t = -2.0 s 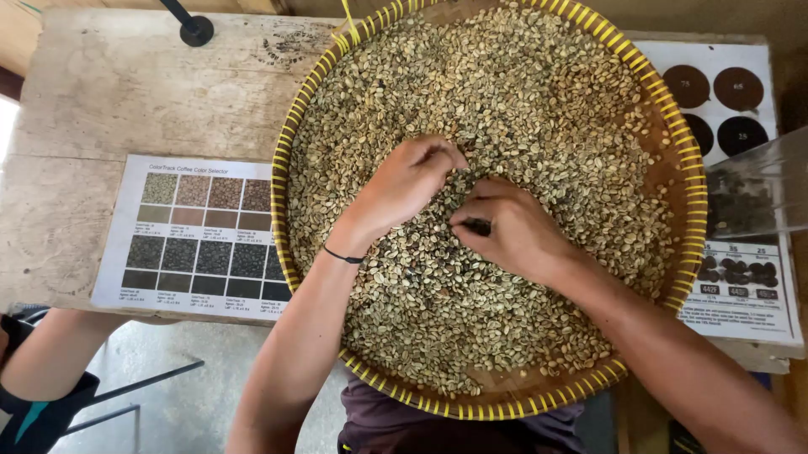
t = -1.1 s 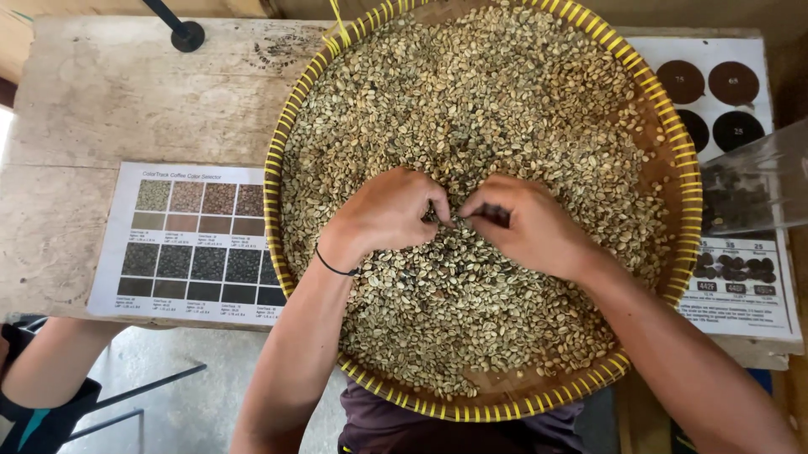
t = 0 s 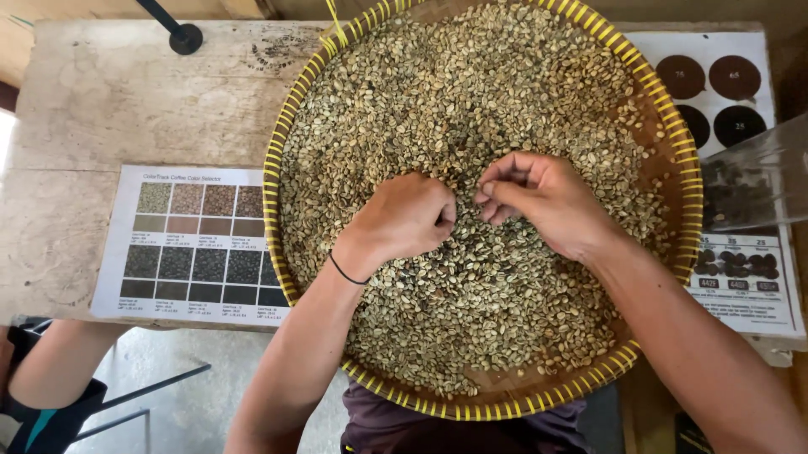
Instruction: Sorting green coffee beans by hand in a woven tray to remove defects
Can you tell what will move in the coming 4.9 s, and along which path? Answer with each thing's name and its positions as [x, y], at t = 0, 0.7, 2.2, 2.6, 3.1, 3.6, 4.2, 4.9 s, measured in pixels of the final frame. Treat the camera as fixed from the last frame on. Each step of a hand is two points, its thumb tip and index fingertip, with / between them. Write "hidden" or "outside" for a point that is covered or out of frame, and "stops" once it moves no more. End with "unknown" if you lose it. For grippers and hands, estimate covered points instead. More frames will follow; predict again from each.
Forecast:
left hand: [446, 231]/[448, 228] [445, 157]/[452, 159] [429, 229]/[438, 221] [434, 214]/[436, 215] [426, 175]/[432, 184] [437, 246]/[450, 250] [442, 235]/[443, 235] [437, 200]/[452, 208]
right hand: [490, 191]/[480, 187] [486, 207]/[475, 211] [466, 233]/[457, 231] [457, 240]/[452, 233] [449, 251]/[439, 244] [483, 228]/[465, 227] [461, 276]/[450, 256] [478, 232]/[468, 231]

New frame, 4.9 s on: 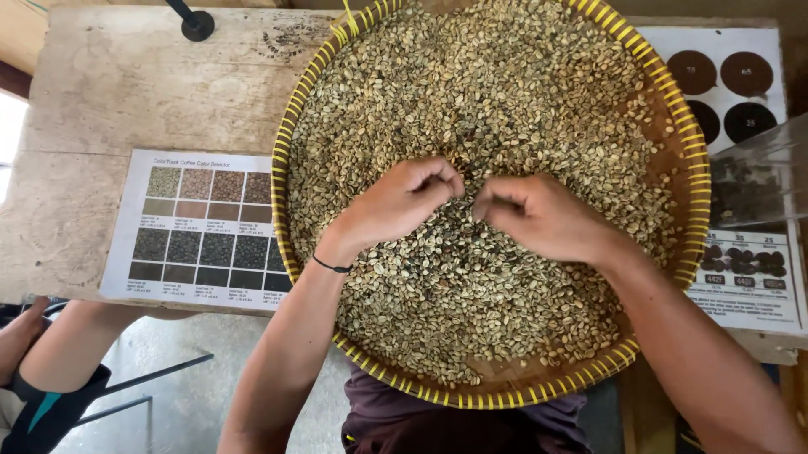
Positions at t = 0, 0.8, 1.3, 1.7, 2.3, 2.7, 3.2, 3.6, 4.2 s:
handful of dark defective coffee beans: hidden hidden hidden [421, 182] [425, 196] [428, 205] [432, 215] [439, 220] [465, 225]
left hand: [448, 187]/[462, 196] [450, 233]/[455, 228] [426, 164]/[436, 174] [438, 158]/[439, 166] [444, 195]/[455, 193] [444, 211]/[455, 201] [444, 227]/[451, 221] [454, 230]/[461, 222] [484, 235]/[491, 224]
right hand: [487, 221]/[477, 220] [494, 203]/[479, 207] [458, 220]/[453, 214] [488, 199]/[478, 192] [462, 220]/[457, 215] [528, 180]/[506, 184] [468, 234]/[465, 221] [496, 205]/[484, 204] [513, 202]/[498, 191]

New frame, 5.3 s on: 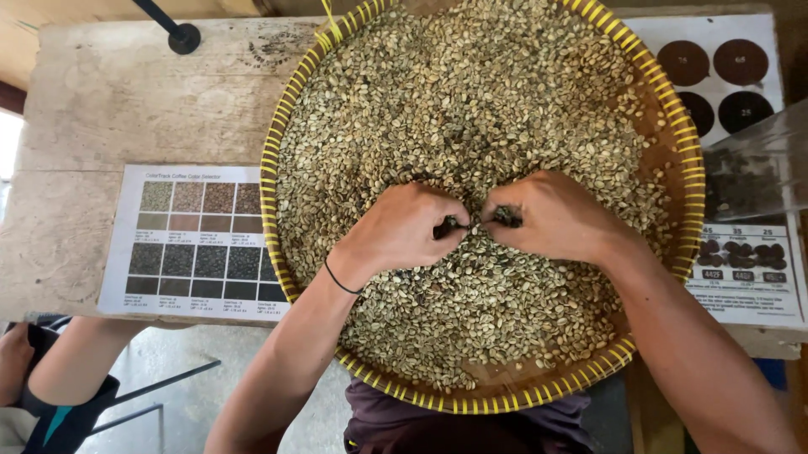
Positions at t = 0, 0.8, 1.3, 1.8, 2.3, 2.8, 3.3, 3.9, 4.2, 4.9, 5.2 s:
handful of dark defective coffee beans: [446, 228] [412, 186] [412, 183] hidden hidden hidden [434, 196] hidden hidden hidden hidden
handful of dark defective coffee beans: [506, 216] hidden hidden [490, 201] hidden hidden hidden [487, 173] [488, 173] [489, 172] hidden
left hand: [461, 232]/[464, 227] [424, 151]/[437, 165] [429, 161]/[452, 163] [427, 173]/[447, 171] [452, 212]/[463, 201] [454, 213]/[457, 209] [442, 167]/[463, 172] [424, 149]/[442, 156] [443, 181]/[455, 172] [438, 172]/[447, 170] [418, 153]/[423, 163]
right hand: [492, 229]/[482, 206] [479, 225]/[467, 224] [488, 206]/[472, 199] [476, 213]/[469, 196] [485, 214]/[479, 208] [499, 200]/[491, 196] [482, 197]/[477, 188] [473, 177]/[467, 168] [505, 164]/[496, 161] [473, 181]/[465, 168] [469, 178]/[462, 173]

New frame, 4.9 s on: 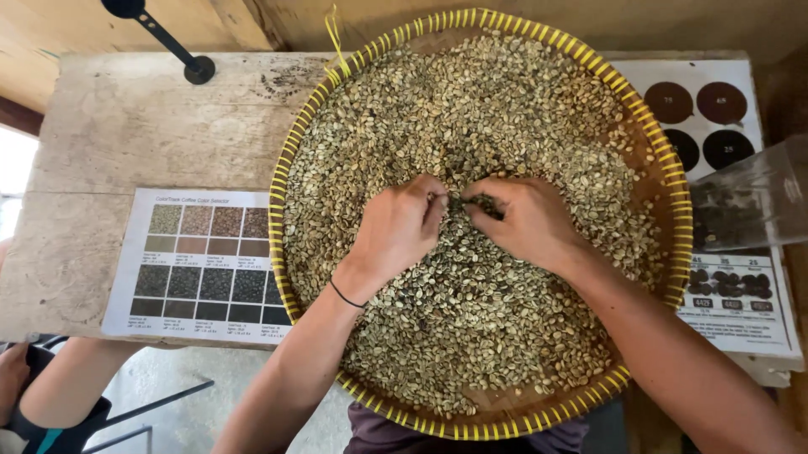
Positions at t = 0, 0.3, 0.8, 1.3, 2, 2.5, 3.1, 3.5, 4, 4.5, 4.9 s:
handful of dark defective coffee beans: hidden hidden hidden [420, 212] hidden hidden [435, 227] [431, 228] [433, 234] [440, 236] hidden
handful of dark defective coffee beans: [487, 206] hidden hidden hidden [474, 208] [476, 213] [477, 220] [479, 224] [482, 224] [486, 225] [489, 225]
left hand: [439, 204]/[447, 202] [420, 187]/[424, 195] [408, 183]/[425, 184] [432, 216]/[433, 206] [428, 205]/[434, 201] [450, 219]/[456, 214] [449, 233]/[451, 224] [441, 231]/[442, 218] [447, 237]/[451, 230] [454, 236]/[459, 231] [437, 201]/[444, 207]
right hand: [472, 213]/[464, 201] [468, 210]/[462, 205] [497, 198]/[474, 207] [475, 201]/[470, 215] [460, 210]/[454, 202] [503, 169]/[492, 190] [488, 193]/[474, 199] [460, 222]/[457, 218] [475, 219]/[467, 214] [488, 212]/[483, 208] [477, 229]/[470, 224]

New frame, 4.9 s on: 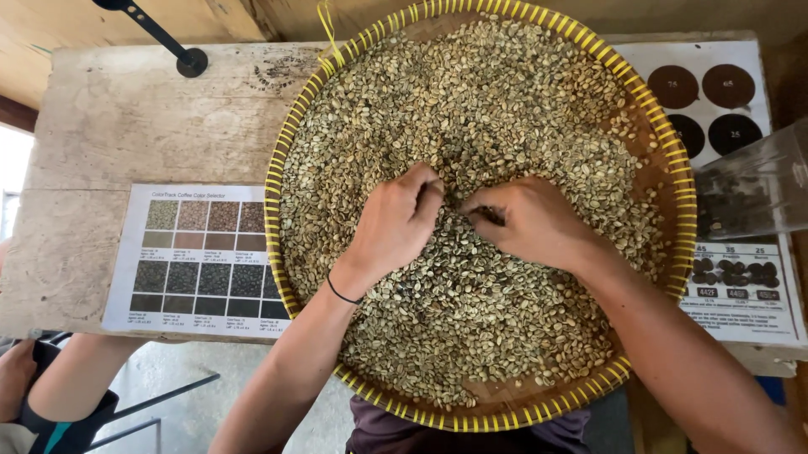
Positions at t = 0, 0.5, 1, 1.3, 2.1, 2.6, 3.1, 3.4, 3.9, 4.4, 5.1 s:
handful of dark defective coffee beans: hidden hidden hidden hidden [436, 238] [437, 237] [431, 229] [427, 224] [420, 215] [449, 191] hidden
handful of dark defective coffee beans: [490, 216] [482, 219] [477, 239] hidden hidden hidden [493, 229] [487, 248] [490, 233] [494, 215] [508, 217]
left hand: [436, 191]/[444, 197] [418, 188]/[441, 195] [416, 192]/[433, 199] [417, 195]/[441, 203] [453, 244]/[457, 234] [454, 246]/[460, 236] [452, 245]/[454, 240] [415, 172]/[428, 185] [430, 192]/[448, 192] [444, 153]/[471, 157] [541, 188]/[536, 129]
right hand: [477, 219]/[470, 215] [472, 228]/[463, 219] [460, 246]/[458, 237] [481, 228]/[469, 221] [483, 221]/[475, 230] [483, 224]/[476, 224] [485, 236]/[464, 217] [469, 265]/[456, 251] [470, 254]/[463, 239] [504, 152]/[480, 187] [517, 166]/[494, 179]

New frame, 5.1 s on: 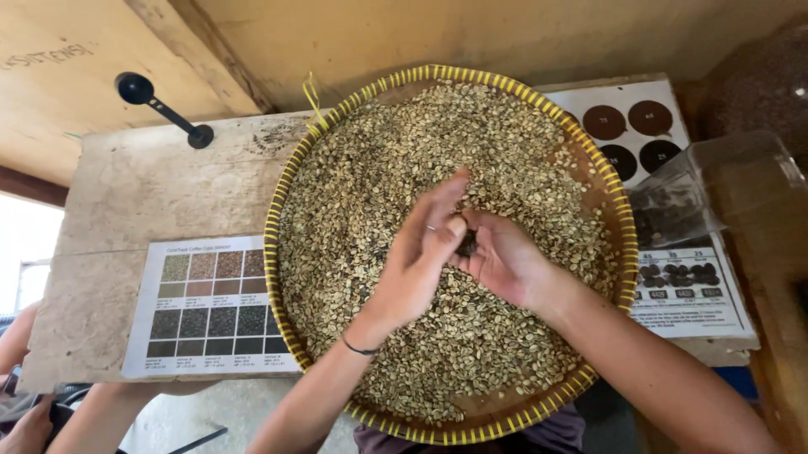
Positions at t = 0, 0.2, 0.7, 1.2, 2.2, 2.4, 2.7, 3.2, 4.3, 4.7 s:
left hand: [463, 218]/[468, 173] [458, 212]/[444, 173] [454, 246]/[438, 195] [436, 242]/[423, 195] [359, 215]/[380, 211] [372, 235]/[388, 228] [368, 261]/[382, 253] [377, 268]/[379, 260] [379, 264]/[383, 259] [354, 243]/[354, 243]
right hand: [469, 201]/[452, 213] [479, 220]/[516, 253] [765, 155]/[743, 160] [646, 161]/[624, 144] [403, 256]/[392, 253] [408, 243]/[399, 240] [418, 237]/[411, 233] [397, 265]/[391, 256] [413, 242]/[397, 248] [396, 254]/[390, 245]

